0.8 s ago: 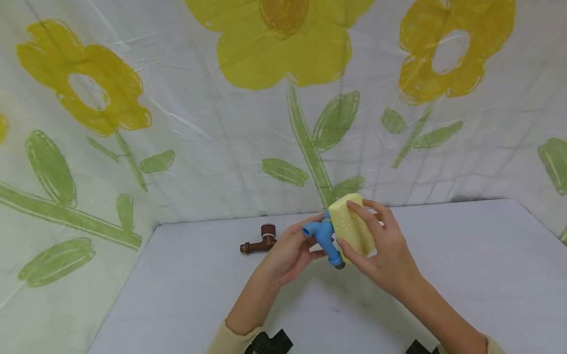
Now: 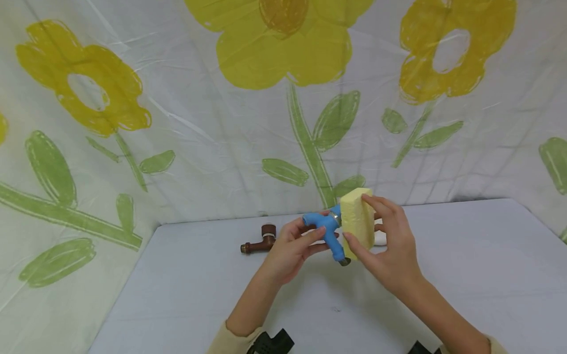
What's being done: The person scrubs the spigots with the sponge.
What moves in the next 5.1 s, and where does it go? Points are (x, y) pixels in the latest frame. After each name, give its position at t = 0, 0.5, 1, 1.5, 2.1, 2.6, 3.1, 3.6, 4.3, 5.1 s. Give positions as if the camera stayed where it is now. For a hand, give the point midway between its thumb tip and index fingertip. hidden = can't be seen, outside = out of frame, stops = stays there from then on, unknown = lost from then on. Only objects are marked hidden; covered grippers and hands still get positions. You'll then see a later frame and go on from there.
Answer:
blue spigot: (330, 229) (339, 236) (340, 236) (339, 241) (332, 247) (333, 246) (336, 230) (333, 226) (320, 217) (330, 236)
yellow sponge: (357, 222) (366, 218) (372, 215) (378, 215) (384, 216) (382, 215) (381, 213) (379, 214) (357, 221) (365, 230)
left hand: (325, 227) (330, 230) (329, 230) (326, 233) (322, 235) (322, 235) (325, 227) (328, 230) (316, 218) (332, 237)
right hand: (354, 216) (368, 208) (377, 203) (382, 207) (387, 220) (382, 217) (380, 215) (378, 211) (346, 223) (353, 226)

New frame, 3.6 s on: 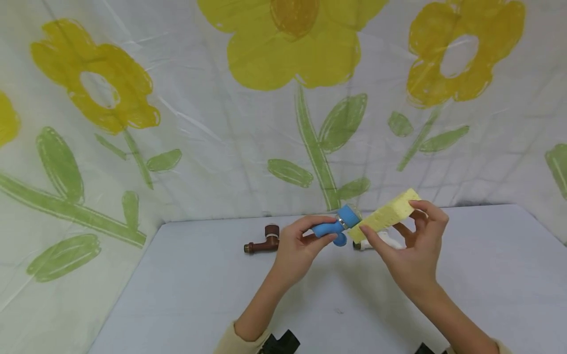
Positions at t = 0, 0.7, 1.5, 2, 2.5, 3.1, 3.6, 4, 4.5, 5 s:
blue spigot: (338, 227) (325, 218) (335, 237) (346, 244) (354, 251) (353, 249) (339, 231) (337, 237) (343, 238) (335, 229)
yellow sponge: (385, 216) (363, 223) (371, 232) (377, 238) (390, 250) (393, 247) (370, 230) (371, 228) (382, 235) (370, 225)
left hand: (333, 231) (321, 219) (337, 238) (340, 250) (347, 262) (337, 252) (329, 232) (331, 237) (328, 240) (327, 229)
right hand: (385, 213) (352, 224) (358, 228) (362, 230) (371, 235) (374, 231) (366, 231) (357, 227) (371, 219) (364, 232)

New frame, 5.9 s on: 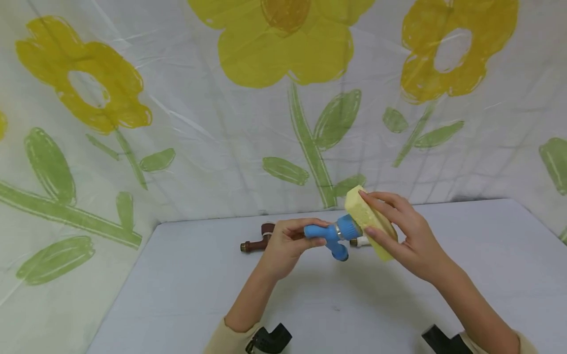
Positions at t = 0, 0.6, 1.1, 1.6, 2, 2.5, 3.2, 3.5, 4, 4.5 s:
blue spigot: (333, 234) (321, 228) (316, 221) (316, 226) (318, 230) (322, 234) (324, 238) stops
yellow sponge: (371, 222) (372, 217) (375, 216) (378, 216) (384, 215) (387, 215) (388, 215) (387, 216) (381, 217) (374, 219)
left hand: (328, 234) (310, 222) (304, 212) (315, 221) (323, 230) (326, 238) (329, 243) (329, 241) (301, 233) (260, 238)
right hand: (358, 211) (363, 206) (367, 204) (369, 203) (375, 200) (379, 200) (379, 201) (379, 202) (371, 203) (364, 205)

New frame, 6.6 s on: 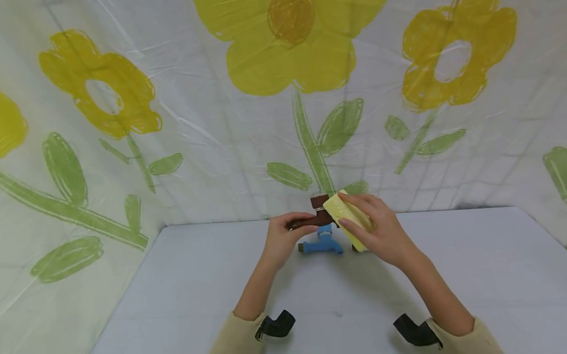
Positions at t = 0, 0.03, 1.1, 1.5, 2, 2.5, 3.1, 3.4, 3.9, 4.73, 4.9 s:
brown spigot: (318, 216) (318, 216) (320, 220) (330, 215) (328, 213) (324, 212) (324, 199) (322, 197) (317, 212) (314, 219) (314, 221)
yellow sponge: (348, 219) (348, 219) (353, 225) (359, 212) (351, 214) (347, 216) (340, 221) (338, 221) (345, 226) (339, 230) (341, 232)
right hand: (337, 208) (337, 208) (341, 212) (347, 208) (338, 211) (333, 214) (327, 221) (325, 221) (334, 214) stops

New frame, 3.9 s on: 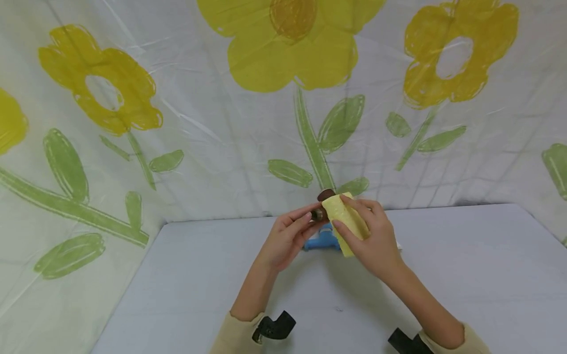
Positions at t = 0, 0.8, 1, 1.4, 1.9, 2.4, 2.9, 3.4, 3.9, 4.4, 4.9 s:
brown spigot: (322, 208) (320, 215) (319, 217) (319, 221) (319, 222) (317, 224) (316, 226) (319, 227) (321, 230) stops
yellow sponge: (346, 222) (340, 227) (341, 229) (343, 229) (343, 227) (348, 223) (353, 219) (355, 217) (359, 213) stops
left hand: (312, 211) (317, 218) (315, 216) (315, 215) (317, 220) (319, 225) (321, 228) (326, 230) (312, 212) stops
right hand: (335, 211) (334, 210) (335, 211) (337, 211) (336, 210) (345, 206) (350, 202) (350, 200) (354, 196) stops

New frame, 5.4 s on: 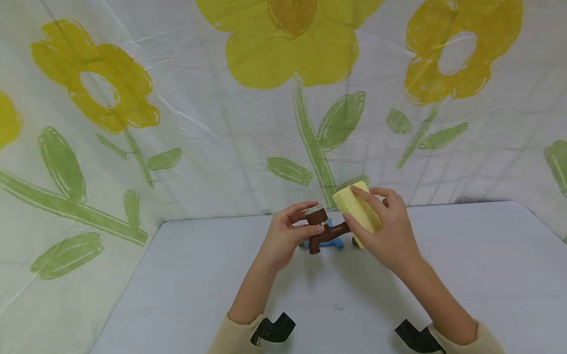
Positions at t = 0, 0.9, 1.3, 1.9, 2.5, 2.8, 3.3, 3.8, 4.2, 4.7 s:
brown spigot: (323, 231) (323, 228) (323, 229) (314, 222) (312, 219) (313, 218) (311, 213) (319, 221) (319, 221) (312, 214)
yellow sponge: (357, 210) (354, 210) (350, 211) (342, 219) (339, 223) (340, 222) (339, 226) (346, 220) (348, 219) (339, 230)
left hand: (317, 215) (315, 210) (316, 213) (305, 205) (304, 205) (302, 204) (305, 206) (308, 208) stops
right hand: (346, 204) (339, 209) (337, 211) (330, 220) (326, 227) (327, 225) (327, 226) (335, 220) (335, 221) (324, 235)

